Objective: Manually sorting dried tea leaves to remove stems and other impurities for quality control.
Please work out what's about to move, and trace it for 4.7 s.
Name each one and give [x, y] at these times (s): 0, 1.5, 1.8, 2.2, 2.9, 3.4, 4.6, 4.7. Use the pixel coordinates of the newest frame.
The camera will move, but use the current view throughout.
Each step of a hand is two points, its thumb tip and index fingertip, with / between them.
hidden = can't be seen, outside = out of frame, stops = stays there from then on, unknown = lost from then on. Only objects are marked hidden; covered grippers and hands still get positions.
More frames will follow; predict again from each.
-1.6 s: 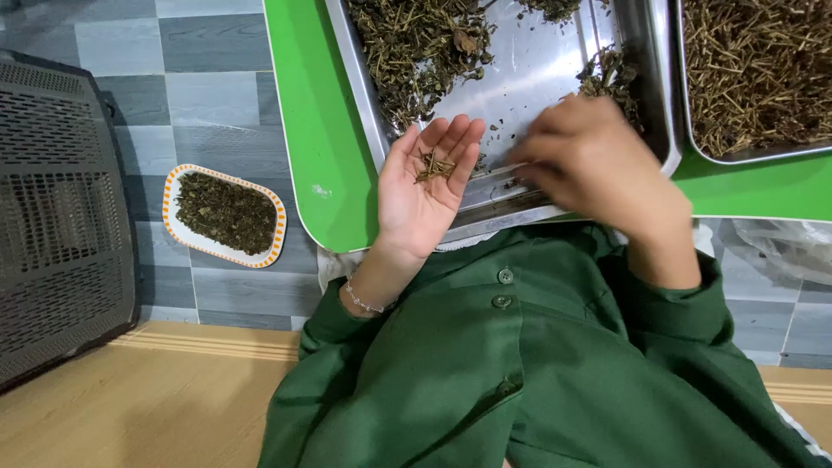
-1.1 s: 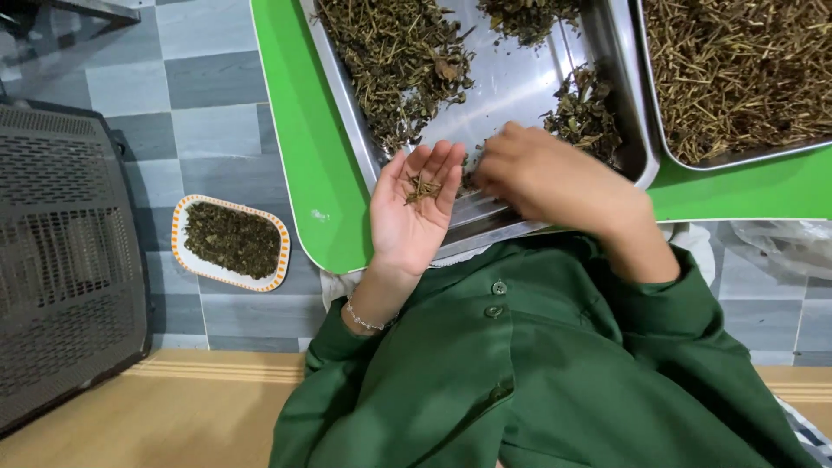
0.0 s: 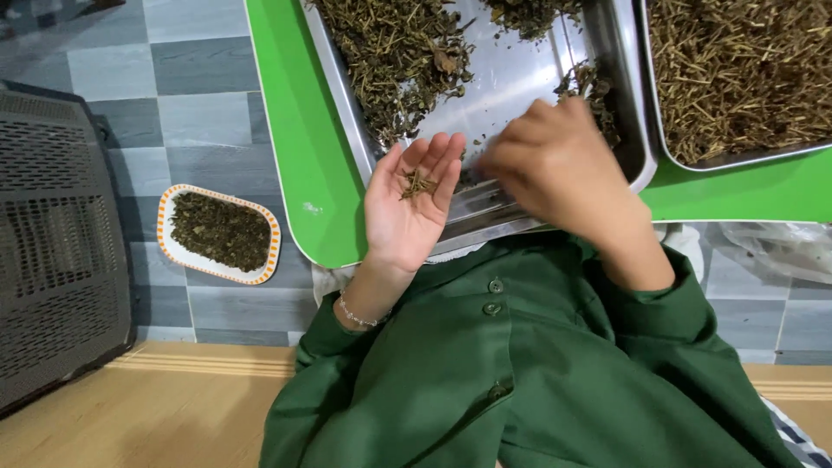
small bunch of tea stems: [417, 185] [399, 182] [400, 183] [402, 185] [431, 184] [405, 185] [409, 182] [427, 184]
left hand: [399, 149]/[426, 145] [372, 155]/[395, 141] [373, 156]/[396, 144] [375, 157]/[398, 145] [411, 150]/[452, 130] [380, 158]/[398, 145] [385, 151]/[409, 138] [406, 149]/[445, 133]
right hand: [482, 168]/[482, 168] [482, 165]/[484, 153] [472, 173]/[472, 162] [475, 166]/[482, 159] [443, 178]/[448, 170] [470, 150]/[465, 148] [502, 138]/[505, 140] [471, 158]/[455, 176]

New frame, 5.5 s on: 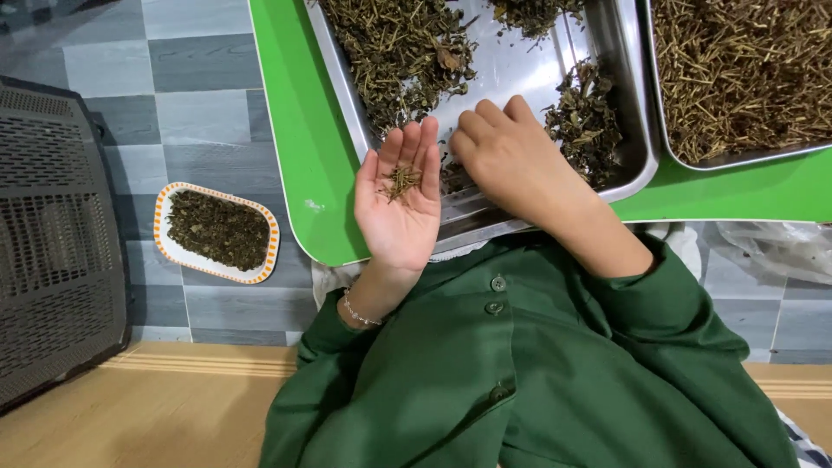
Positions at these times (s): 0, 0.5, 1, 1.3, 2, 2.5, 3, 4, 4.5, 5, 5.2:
small bunch of tea stems: [400, 182] [422, 181] [385, 188] [390, 185] [392, 187] [393, 187] [398, 184] [403, 177] [401, 179] hidden hidden
left hand: [373, 156]/[398, 130] [400, 150]/[440, 124] [352, 168]/[369, 151] [358, 164]/[376, 148] [362, 163]/[381, 150] [362, 163]/[381, 150] [367, 159]/[391, 147] [375, 152]/[399, 139] [371, 155]/[399, 146] [401, 143]/[434, 128] [397, 146]/[427, 131]
right hand: [460, 146]/[467, 143] [439, 170]/[424, 167] [460, 182]/[455, 171] [498, 168]/[491, 153] [464, 166]/[468, 166] [495, 138]/[492, 133] [498, 138]/[491, 127] [460, 120]/[465, 123] [474, 149]/[476, 143] [408, 182]/[409, 175] [421, 185]/[420, 176]

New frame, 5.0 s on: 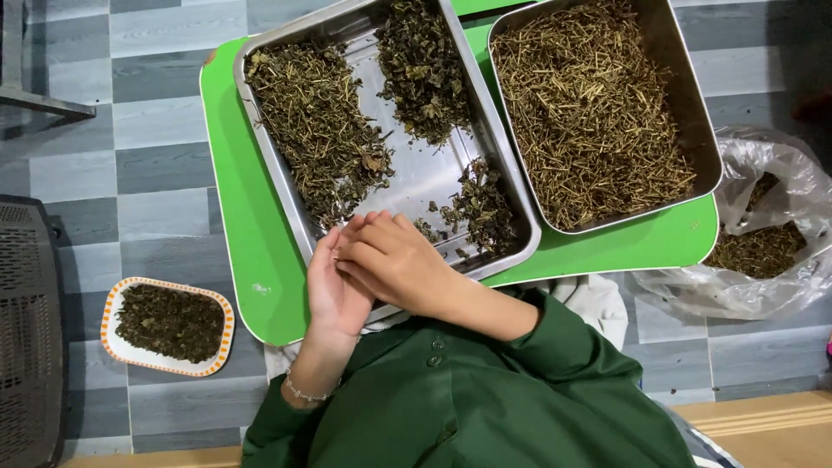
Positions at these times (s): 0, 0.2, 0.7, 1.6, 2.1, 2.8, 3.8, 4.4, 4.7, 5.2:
left hand: [337, 229]/[364, 215] [335, 231]/[359, 218] [337, 232]/[359, 221] [324, 235]/[344, 226] [332, 228]/[357, 208] [317, 226]/[339, 213] [320, 228]/[338, 221] [319, 229]/[335, 222] [315, 230]/[334, 220] [311, 235]/[326, 227]
right hand: [337, 261]/[338, 256] [347, 263]/[346, 256] [345, 270]/[345, 262] [411, 227]/[411, 223] [388, 264]/[380, 258] [419, 222]/[416, 221] [427, 217]/[438, 218] [441, 214]/[438, 209] [381, 257]/[378, 263] [385, 252]/[386, 255]

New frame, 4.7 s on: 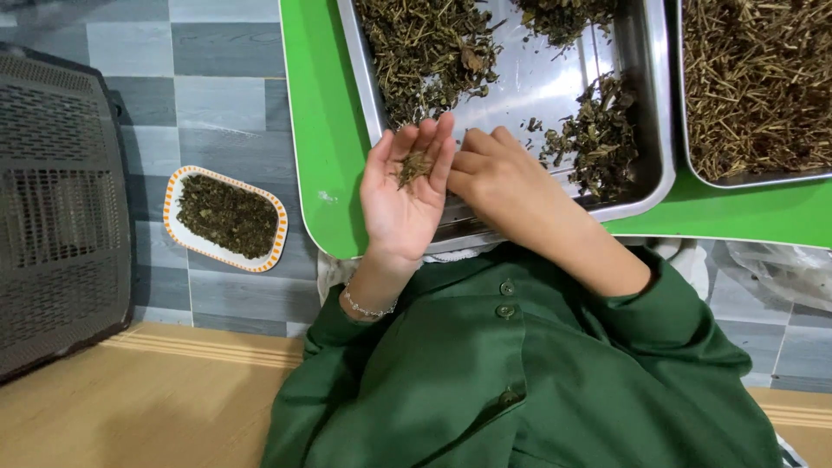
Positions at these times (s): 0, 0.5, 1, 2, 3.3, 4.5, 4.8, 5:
small bunch of tea stems: [413, 168] [408, 172] [428, 174] [427, 180] [435, 179] [438, 178] [431, 178] [426, 180]
left hand: [390, 137]/[417, 128] [383, 144]/[404, 135] [411, 141]/[432, 137] [408, 145]/[435, 141] [425, 143]/[450, 133] [424, 139]/[461, 127] [416, 140]/[456, 131] [411, 143]/[444, 138]

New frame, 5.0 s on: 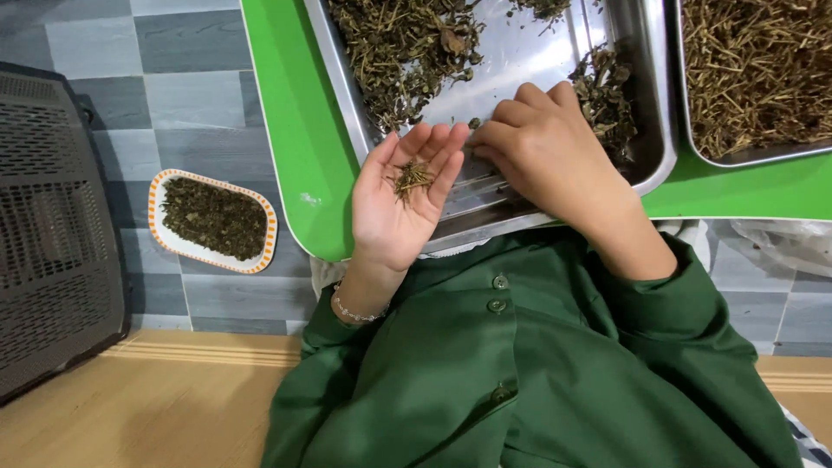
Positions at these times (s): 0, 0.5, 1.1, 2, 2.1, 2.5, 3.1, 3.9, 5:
small bunch of tea stems: [412, 178] [413, 180] [392, 178] [374, 152] [376, 152] [382, 157] [370, 152] [368, 159] [593, 83]
left hand: [393, 140]/[427, 132] [393, 141]/[425, 138] [365, 144]/[392, 136] [347, 110]/[364, 91] [349, 110]/[366, 92] [356, 116]/[376, 101] [345, 113]/[361, 101] [342, 124]/[356, 112] outside/[723, 7]
right hand: [480, 140]/[493, 141] [489, 138]/[492, 141] [436, 191]/[437, 191] [465, 245]/[452, 172] [492, 247]/[493, 162] [540, 127]/[541, 122] [538, 126]/[526, 111] [446, 295]/[436, 194] [485, 266]/[483, 203]

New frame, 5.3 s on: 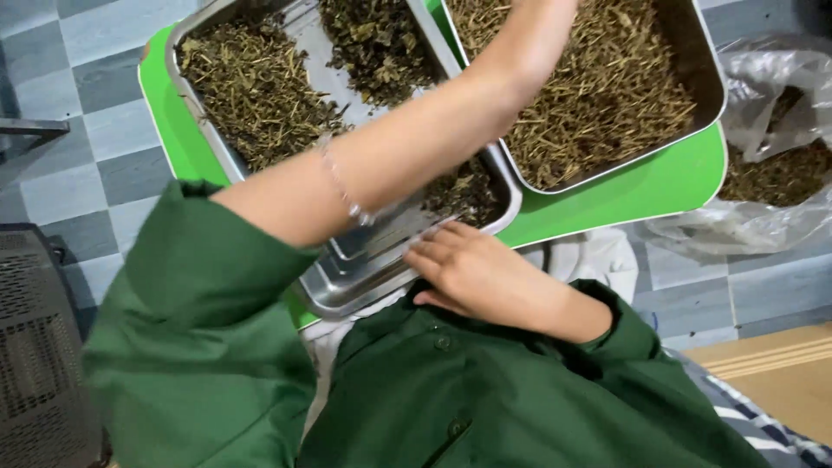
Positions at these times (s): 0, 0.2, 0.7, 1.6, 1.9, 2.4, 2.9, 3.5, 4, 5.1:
clump of dried tea leaves with a brown leaf: [333, 153] [333, 153] [333, 153] [354, 162] [372, 192] [378, 210] [382, 217] stops
right hand: [412, 301]/[413, 260] [423, 278]/[417, 251] [418, 215]/[396, 186] [352, 175]/[340, 158] [372, 227]/[356, 175] [385, 241]/[372, 187] [395, 185]/[378, 173] [382, 142]/[396, 148] [401, 144]/[390, 142] [346, 199]/[348, 198]

